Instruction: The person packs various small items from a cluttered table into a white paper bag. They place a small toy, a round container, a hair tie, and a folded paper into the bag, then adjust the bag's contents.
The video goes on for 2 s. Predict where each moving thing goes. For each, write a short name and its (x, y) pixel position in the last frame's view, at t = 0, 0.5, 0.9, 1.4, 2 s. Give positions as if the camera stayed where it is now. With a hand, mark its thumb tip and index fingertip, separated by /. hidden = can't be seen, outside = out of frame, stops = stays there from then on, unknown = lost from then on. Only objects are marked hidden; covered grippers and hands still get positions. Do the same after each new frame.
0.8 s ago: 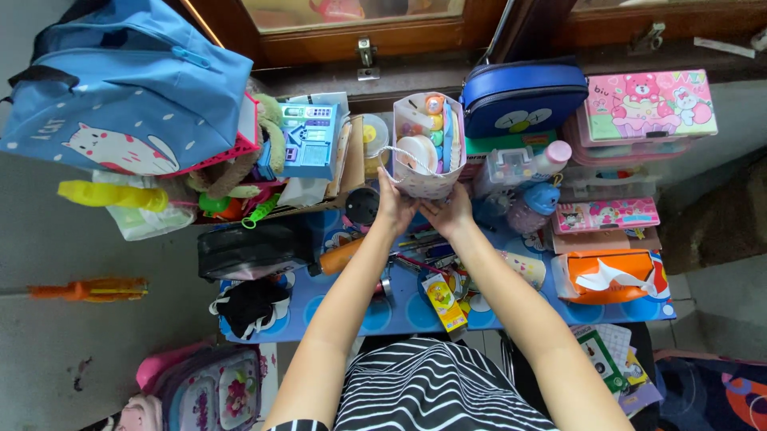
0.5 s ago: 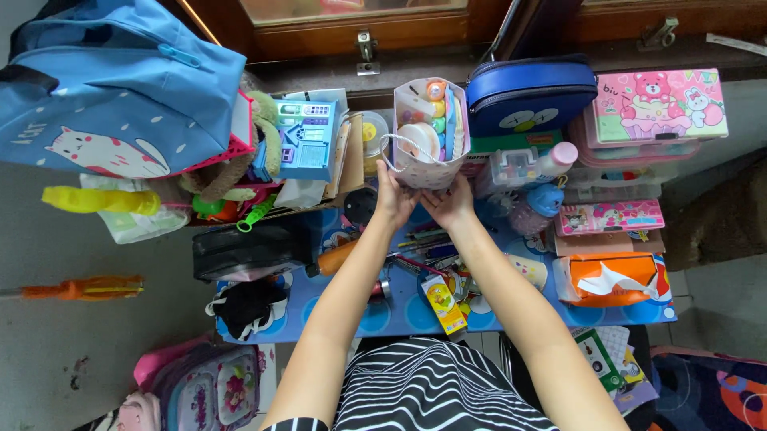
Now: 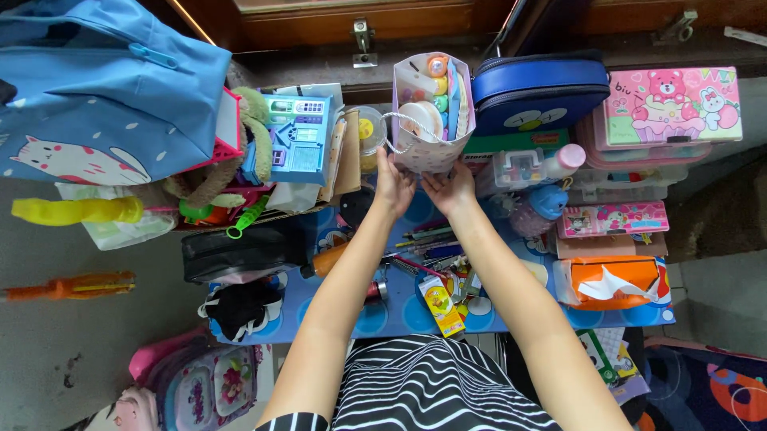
left hand: (377, 134)/(393, 142) (381, 140)/(393, 150) (389, 165)/(398, 167) (390, 190)/(408, 181) (377, 235)/(398, 219)
right hand: (457, 159)/(451, 167) (458, 160)/(452, 169) (469, 167)/(460, 173) (470, 185)/(465, 185) (464, 231)/(466, 216)

